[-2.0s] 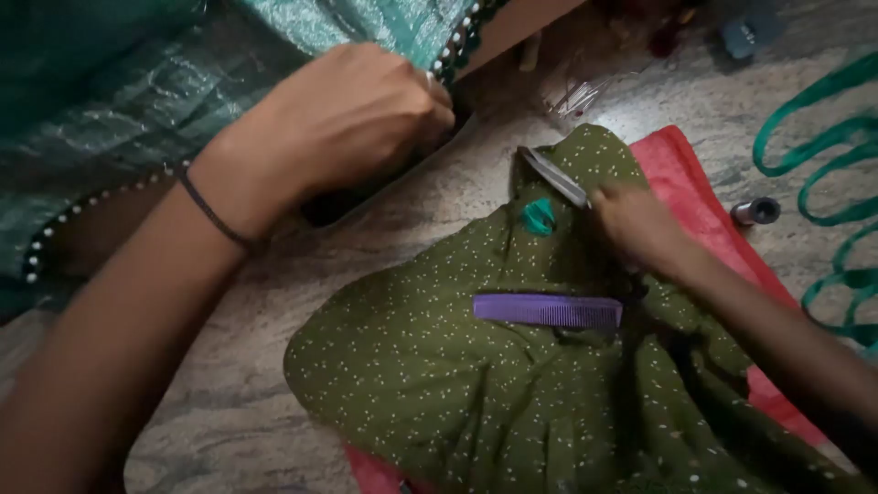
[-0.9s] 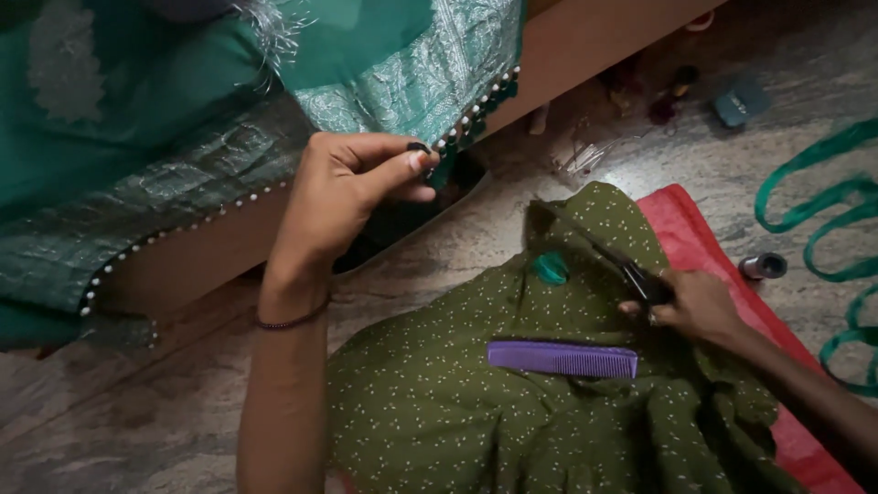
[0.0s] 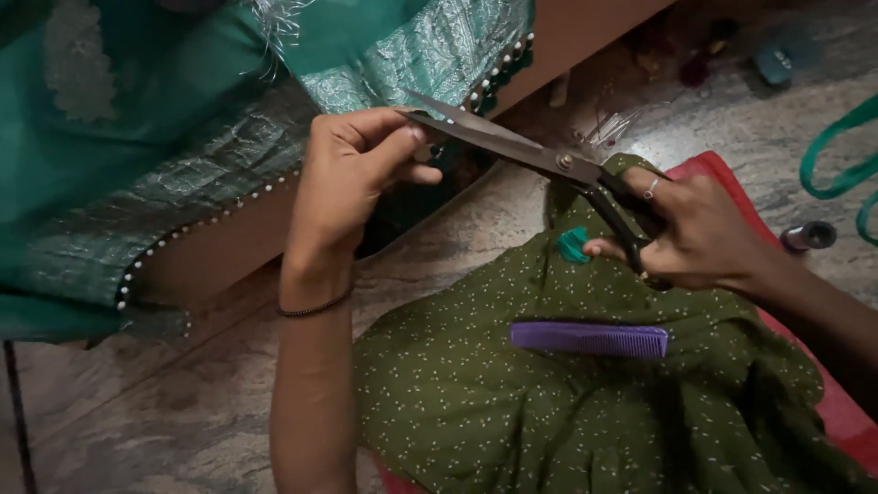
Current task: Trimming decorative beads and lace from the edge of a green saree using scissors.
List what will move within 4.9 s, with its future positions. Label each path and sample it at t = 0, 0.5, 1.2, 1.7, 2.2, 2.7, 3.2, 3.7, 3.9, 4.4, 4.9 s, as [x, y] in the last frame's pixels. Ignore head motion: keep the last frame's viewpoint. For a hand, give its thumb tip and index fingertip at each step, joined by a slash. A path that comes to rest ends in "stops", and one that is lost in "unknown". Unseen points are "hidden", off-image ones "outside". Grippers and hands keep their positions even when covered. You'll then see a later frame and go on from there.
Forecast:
large black-handled tailor's scissors: [565, 163] [557, 161] [559, 161] [574, 159] [565, 152] [576, 153] [556, 183] [547, 186] [547, 186] [577, 179] [564, 167]
left hand: [418, 128]/[435, 128] [412, 130]/[433, 123] [409, 126]/[428, 134] [407, 125]/[421, 117] [407, 133]/[422, 124] [408, 133]/[421, 124] [410, 140]/[426, 134] [406, 141]/[422, 137] stops
right hand: [597, 253]/[619, 214] [592, 244]/[617, 209] [592, 239]/[619, 201] [608, 246]/[627, 198] [615, 227]/[640, 195] [617, 237]/[638, 202] [595, 275]/[600, 237] [580, 272]/[597, 236] [580, 269]/[599, 238] [613, 276]/[636, 239] [616, 250]/[624, 215]

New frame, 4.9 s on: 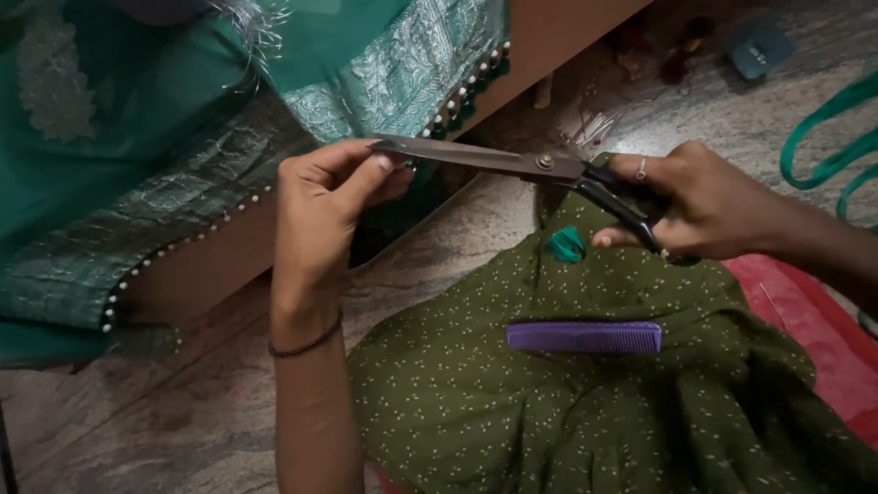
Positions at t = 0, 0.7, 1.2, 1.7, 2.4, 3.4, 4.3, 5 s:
large black-handled tailor's scissors: [546, 166] [555, 158] [536, 163] [536, 164] [542, 166] [538, 156] stops
right hand: [601, 247]/[608, 211] [617, 250]/[619, 205] [599, 243]/[609, 213] [595, 237]/[609, 205] [602, 247]/[616, 215] [604, 226]/[615, 199] [600, 232]/[607, 200] [606, 227]/[621, 195]

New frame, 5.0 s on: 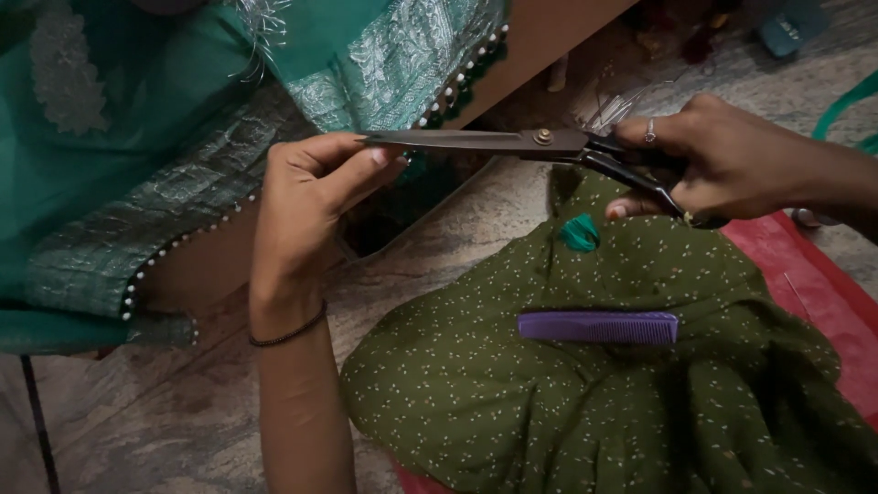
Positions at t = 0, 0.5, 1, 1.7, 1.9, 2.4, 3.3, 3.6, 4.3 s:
right hand: [617, 219]/[635, 186] [618, 214]/[623, 184] [621, 228]/[621, 184] [622, 211]/[619, 173] [632, 202]/[623, 163] [625, 222]/[623, 179] [633, 222]/[636, 181] [620, 220]/[620, 176] [629, 202]/[630, 167]

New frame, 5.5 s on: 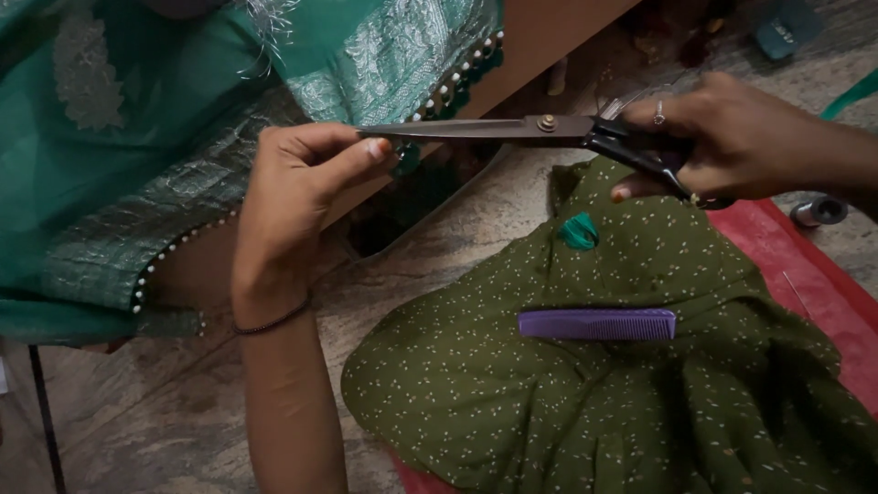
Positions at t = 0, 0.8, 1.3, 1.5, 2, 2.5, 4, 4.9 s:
large black-handled tailor's scissors: [547, 128] [581, 136] [621, 382] [623, 377] [620, 373] [625, 378] [624, 365] [634, 359]
green saree with silver border, beads and tassels: [283, 91] [275, 99] [262, 87] [252, 97] [256, 92] [264, 85] [264, 108] [257, 107]
left hand: [379, 147]/[389, 146] [421, 202]/[423, 172] [395, 140]/[394, 132] [394, 137]/[393, 125] [408, 142]/[396, 173] [420, 155]/[404, 141] [419, 147]/[419, 136] [394, 133]/[369, 112]
right hand: [626, 201]/[637, 164] [638, 215]/[648, 186] [677, 423]/[657, 377] [688, 415]/[664, 371] [708, 399]/[658, 370] [714, 399]/[670, 371] [717, 396]/[677, 355] [714, 377]/[688, 335]

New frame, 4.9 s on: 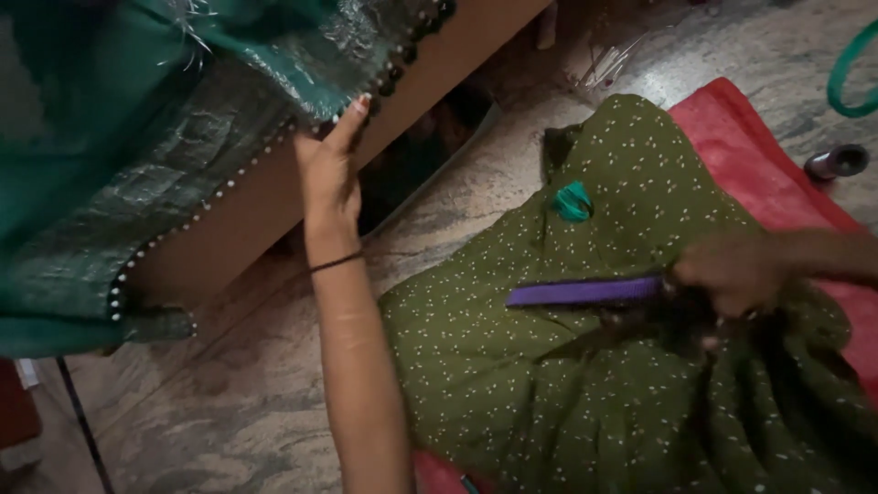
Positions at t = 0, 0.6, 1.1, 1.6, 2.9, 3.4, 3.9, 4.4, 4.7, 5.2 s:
large black-handled tailor's scissors: [631, 329] [615, 104] [589, 81] [582, 73] [618, 94] [601, 91] [584, 81] [566, 73] [566, 76] [581, 88]
green saree with silver border, beads and tassels: [213, 89] [204, 76] [205, 77] [206, 75] [200, 71] [207, 86] [209, 79] [201, 85] stops
left hand: [362, 108]/[336, 86] [393, 124]/[370, 112] [396, 123]/[371, 113] [401, 118]/[391, 123] [383, 104]/[369, 104] [367, 147]/[361, 127] [373, 146]/[372, 132] [375, 142]/[376, 130] [375, 145]/[377, 135] [376, 139]/[366, 135]
right hand: [713, 345]/[687, 303] [678, 129]/[693, 103] [685, 101]/[683, 60] [661, 97]/[657, 42] [678, 109]/[689, 81] [683, 110]/[702, 74] [669, 97]/[650, 50] [788, 97]/[777, 54] [742, 105]/[743, 69] [671, 107]/[672, 65]

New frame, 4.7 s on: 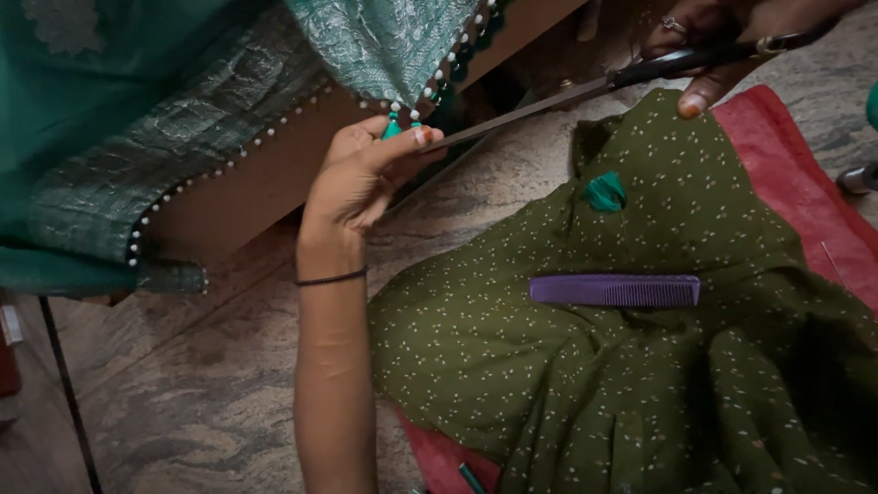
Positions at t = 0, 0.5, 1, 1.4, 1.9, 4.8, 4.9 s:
large black-handled tailor's scissors: [604, 84] [620, 96] [605, 91] [609, 91] [611, 90] [610, 84] [624, 93]
right hand: [781, 127]/[784, 91] [711, 123]/[715, 81] [688, 120]/[696, 92] [687, 126]/[702, 95] [700, 116]/[707, 83] [825, 158]/[826, 142] [774, 152]/[781, 138]

